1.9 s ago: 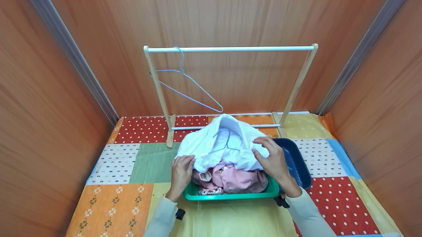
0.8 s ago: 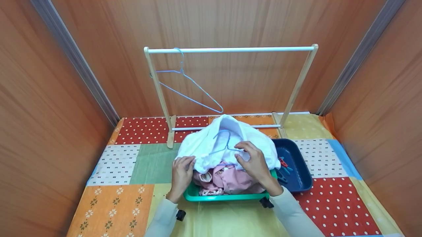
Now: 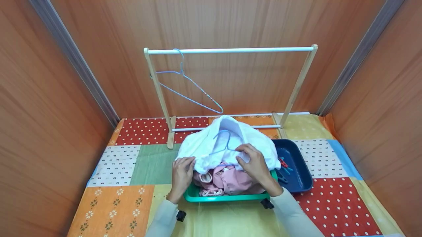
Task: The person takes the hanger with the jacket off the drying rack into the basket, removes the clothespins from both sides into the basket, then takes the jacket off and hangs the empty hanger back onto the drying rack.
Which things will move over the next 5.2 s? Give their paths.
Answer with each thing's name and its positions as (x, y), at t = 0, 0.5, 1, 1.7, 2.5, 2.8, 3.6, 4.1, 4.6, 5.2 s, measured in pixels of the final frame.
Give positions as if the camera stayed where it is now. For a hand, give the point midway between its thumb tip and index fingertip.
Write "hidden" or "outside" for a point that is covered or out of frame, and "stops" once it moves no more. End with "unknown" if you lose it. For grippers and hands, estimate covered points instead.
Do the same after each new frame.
right hand: (232, 154) (237, 155) (244, 154) (251, 155) (258, 158) (260, 158) (264, 157) (267, 158) (270, 159) (273, 161)

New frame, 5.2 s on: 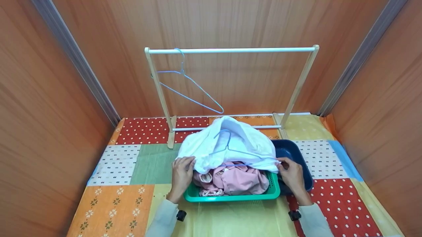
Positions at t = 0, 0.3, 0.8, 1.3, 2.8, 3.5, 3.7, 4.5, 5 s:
blue wire hanger: (228, 155) (228, 155) (228, 155) (227, 155) (228, 155) (226, 153) (226, 153) (235, 152) (241, 151)
right hand: (274, 161) (274, 162) (272, 161) (271, 159) (274, 156) (270, 153) (271, 153) (282, 149) (290, 147)

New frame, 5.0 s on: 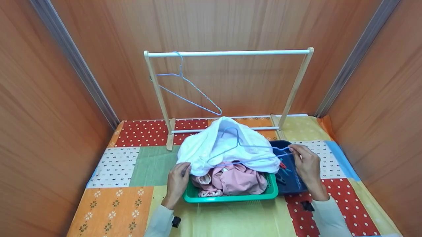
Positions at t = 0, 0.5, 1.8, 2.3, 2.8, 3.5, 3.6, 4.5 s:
blue wire hanger: (239, 151) (247, 149) (266, 133) (273, 123) (281, 111) (275, 97) (273, 96) (260, 84)
right hand: (287, 148) (296, 147) (318, 139) (325, 136) (330, 131) (323, 120) (321, 118) (304, 104)

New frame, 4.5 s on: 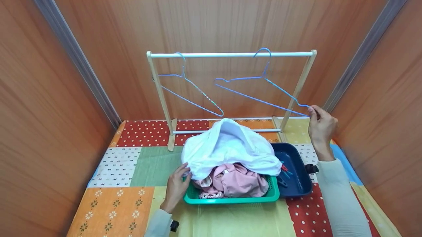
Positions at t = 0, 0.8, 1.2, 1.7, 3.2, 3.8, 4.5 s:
blue wire hanger: (262, 86) (258, 81) (255, 80) (252, 87) (246, 85) stops
left hand: (188, 171) (188, 171) (188, 171) (188, 171) (180, 166) (180, 167) (187, 164)
right hand: (307, 107) (300, 100) (297, 98) (294, 100) (280, 147) (271, 157) (269, 157)

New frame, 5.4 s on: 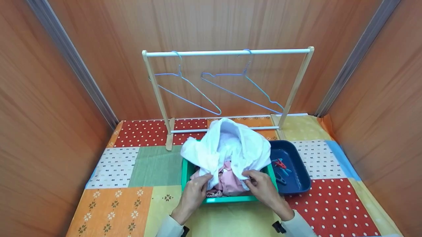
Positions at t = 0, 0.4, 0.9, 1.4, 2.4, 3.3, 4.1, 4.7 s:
left hand: (208, 179) (211, 187) (210, 185) (201, 173) (186, 148) (181, 145) (199, 146) (212, 172)
right hand: (240, 178) (235, 185) (235, 184) (245, 171) (254, 135) (256, 134) (246, 136) (236, 163)

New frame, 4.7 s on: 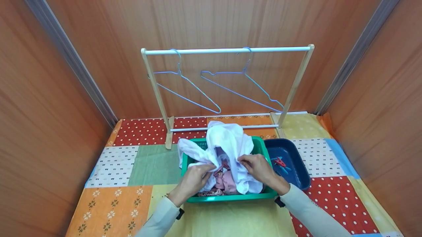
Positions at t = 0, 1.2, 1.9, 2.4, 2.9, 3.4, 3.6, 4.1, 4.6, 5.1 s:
left hand: (212, 170) (207, 170) (180, 146) (174, 143) (181, 145) (177, 139) (183, 134) (204, 139) (221, 164) (220, 177)
right hand: (236, 161) (239, 166) (241, 133) (235, 127) (230, 132) (234, 126) (233, 122) (233, 128) (233, 153) (232, 174)

